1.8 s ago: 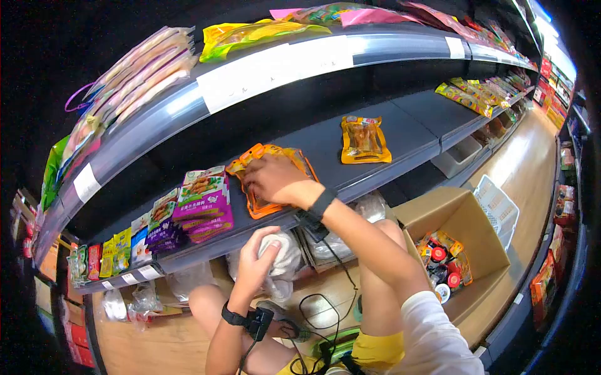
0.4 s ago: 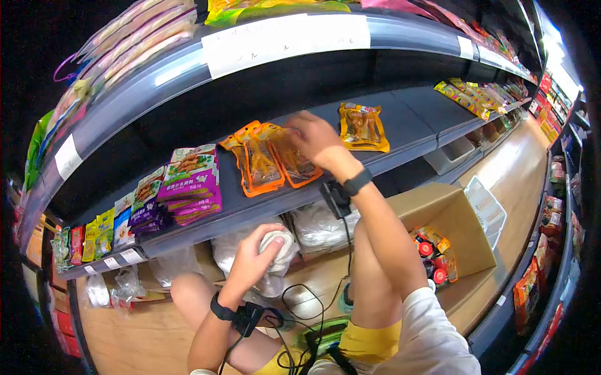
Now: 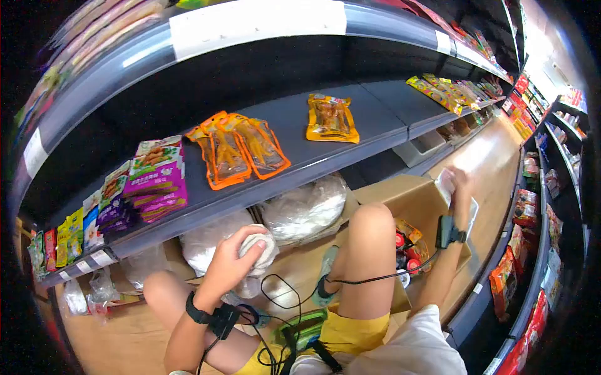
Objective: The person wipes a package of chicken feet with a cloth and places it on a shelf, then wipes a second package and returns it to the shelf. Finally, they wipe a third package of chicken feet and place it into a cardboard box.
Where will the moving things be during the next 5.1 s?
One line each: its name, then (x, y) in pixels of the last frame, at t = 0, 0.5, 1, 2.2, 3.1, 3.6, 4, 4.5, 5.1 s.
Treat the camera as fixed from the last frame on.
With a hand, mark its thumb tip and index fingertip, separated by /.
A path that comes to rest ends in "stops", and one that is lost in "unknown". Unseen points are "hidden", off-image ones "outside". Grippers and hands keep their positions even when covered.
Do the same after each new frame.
white cloth: (259, 251) (293, 269) (282, 253) (261, 270) (269, 278) (273, 278) (250, 271) (257, 250) (276, 221)
orange chicken feet package: hidden hidden hidden (266, 239) (279, 248) (283, 248) (241, 231) (247, 236) (230, 232)
left hand: (264, 244)/(263, 233) (293, 255)/(295, 248) (287, 247)/(287, 238) (269, 248)/(271, 243) (281, 257)/(282, 249) (284, 256)/(284, 250) (245, 235)/(251, 227) (259, 244)/(259, 234) (241, 244)/(246, 227)
right hand: (449, 172)/(446, 168) (403, 259)/(404, 257) (415, 237)/(417, 236) (267, 147)/(271, 138) (272, 157)/(277, 147) (274, 154)/(280, 148) (244, 253)/(234, 222) (256, 222)/(239, 224) (284, 204)/(268, 187)

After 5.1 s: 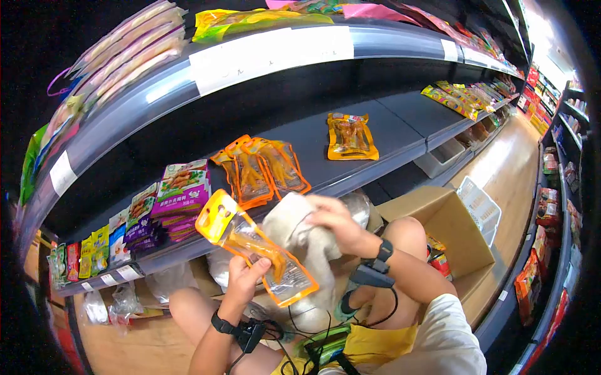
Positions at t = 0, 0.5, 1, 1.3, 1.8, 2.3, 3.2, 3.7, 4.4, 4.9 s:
white cloth: (300, 239) (318, 259) (355, 302) (352, 299) (356, 303) (335, 280) (314, 258) (329, 240) (325, 269) (299, 261)
orange chicken feet package: (256, 249) (279, 267) (322, 290) (319, 287) (329, 289) (288, 267) (292, 252) (269, 241) (251, 244) (254, 221)
left hand: (266, 261)/(271, 245) (311, 287)/(311, 267) (338, 307)/(336, 301) (337, 305)/(334, 299) (342, 308)/(342, 300) (321, 286)/(315, 275) (304, 263)/(312, 274) (288, 244)/(296, 233) (256, 247)/(255, 236) (272, 232)/(266, 222)
right hand: (308, 223)/(292, 207) (321, 227)/(313, 226) (298, 210)/(295, 201) (296, 209)/(292, 197) (301, 206)/(292, 196) (303, 218)/(292, 209) (296, 252)/(295, 224) (338, 219)/(311, 202) (313, 273)/(308, 250) (287, 273)/(281, 242)

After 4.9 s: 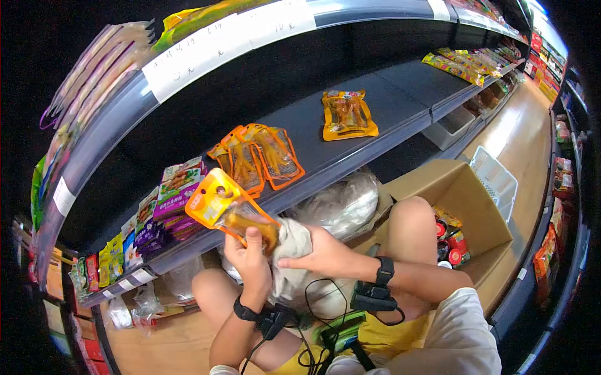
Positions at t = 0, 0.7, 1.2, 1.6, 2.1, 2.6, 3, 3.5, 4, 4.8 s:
white cloth: (293, 253) (329, 204) (341, 217) (356, 176) (314, 240) (366, 178) (324, 218) (300, 224) (314, 237) (307, 266)
orange chicken feet package: (239, 216) (272, 235) (309, 243) (302, 254) (295, 225) (319, 238) (307, 223) (297, 269) (301, 273) (292, 248)
left hand: (257, 226)/(254, 215) (284, 237)/(267, 227) (283, 254)/(292, 231) (300, 252)/(308, 247) (296, 238)/(297, 222) (312, 250)/(313, 238) (304, 244)/(307, 233) (288, 246)/(295, 229) (298, 250)/(303, 238) (305, 244)/(311, 232)
right hand: (280, 266)/(275, 234) (315, 211)/(319, 181) (329, 225)/(329, 197) (353, 170)/(353, 151) (297, 248)/(299, 223) (369, 166)/(364, 153) (314, 214)/(316, 198) (306, 258)/(282, 222) (304, 243)/(304, 202) (289, 268)/(303, 205)

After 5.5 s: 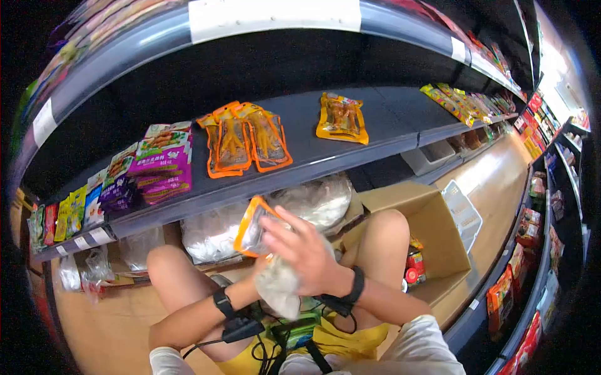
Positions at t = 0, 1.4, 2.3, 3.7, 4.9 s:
white cloth: (282, 281) (298, 241) (311, 256) (314, 245) (331, 221)
orange chicken feet package: (257, 232) (278, 202) (244, 222) (291, 238) (303, 282)
left hand: (294, 256)/(305, 244) (296, 257)/(303, 262) (211, 192)/(218, 202) (291, 249)/(291, 237) (303, 291)/(308, 270)
right hand: (275, 275)/(265, 235) (285, 228)/(288, 210) (297, 249)/(301, 228) (295, 234)/(299, 218) (312, 222)/(320, 205)

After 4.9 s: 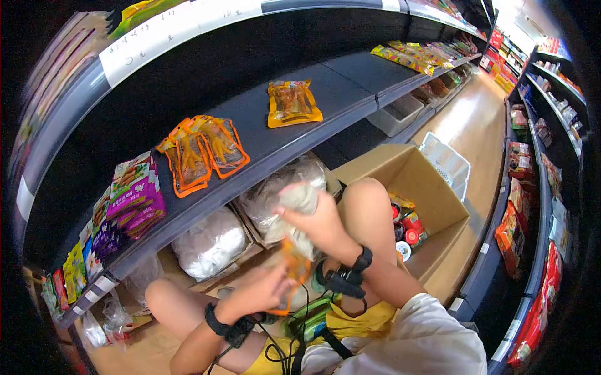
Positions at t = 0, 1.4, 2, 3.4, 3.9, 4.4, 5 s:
white cloth: (297, 208) (300, 213) (286, 299) (285, 252) (281, 243) (282, 246) (289, 252)
orange chicken feet package: (291, 274) (284, 256) (281, 243) (210, 134) (193, 156) (186, 156) (187, 157)
left hand: (294, 283)/(292, 262) (287, 245)/(283, 248) (282, 238)/(288, 232) (286, 245)/(291, 250) (288, 246)/(288, 247) (288, 255)/(289, 254) (296, 259)/(295, 257)
right hand: (277, 214)/(282, 195) (320, 176)/(287, 174) (279, 215)/(272, 204) (205, 124)/(205, 122) (191, 139)/(194, 134) (182, 147)/(186, 138) (185, 146)/(188, 137)

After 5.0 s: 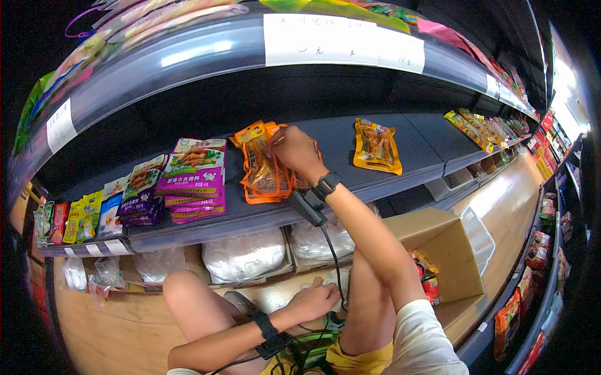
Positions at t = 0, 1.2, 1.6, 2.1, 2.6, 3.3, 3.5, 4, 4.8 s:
white cloth: (332, 286) (336, 286) (336, 287) (337, 286) (339, 284) (344, 291) (351, 293) (352, 308) (351, 302)
left hand: (338, 295)/(335, 292) (341, 298)/(335, 295) (341, 299)/(335, 295) (339, 298)/(335, 295) (341, 289)/(335, 288) (344, 292)/(336, 295) (349, 296)/(342, 296) (348, 307)/(344, 307) (349, 305)/(346, 305)
right hand: (269, 151)/(275, 144) (270, 153)/(274, 151) (270, 151)/(276, 149) (270, 145)/(281, 146) (295, 154)/(295, 144) (401, 311)/(401, 305) (395, 306)/(398, 299) (394, 296)/(395, 296) (407, 273)/(409, 274)

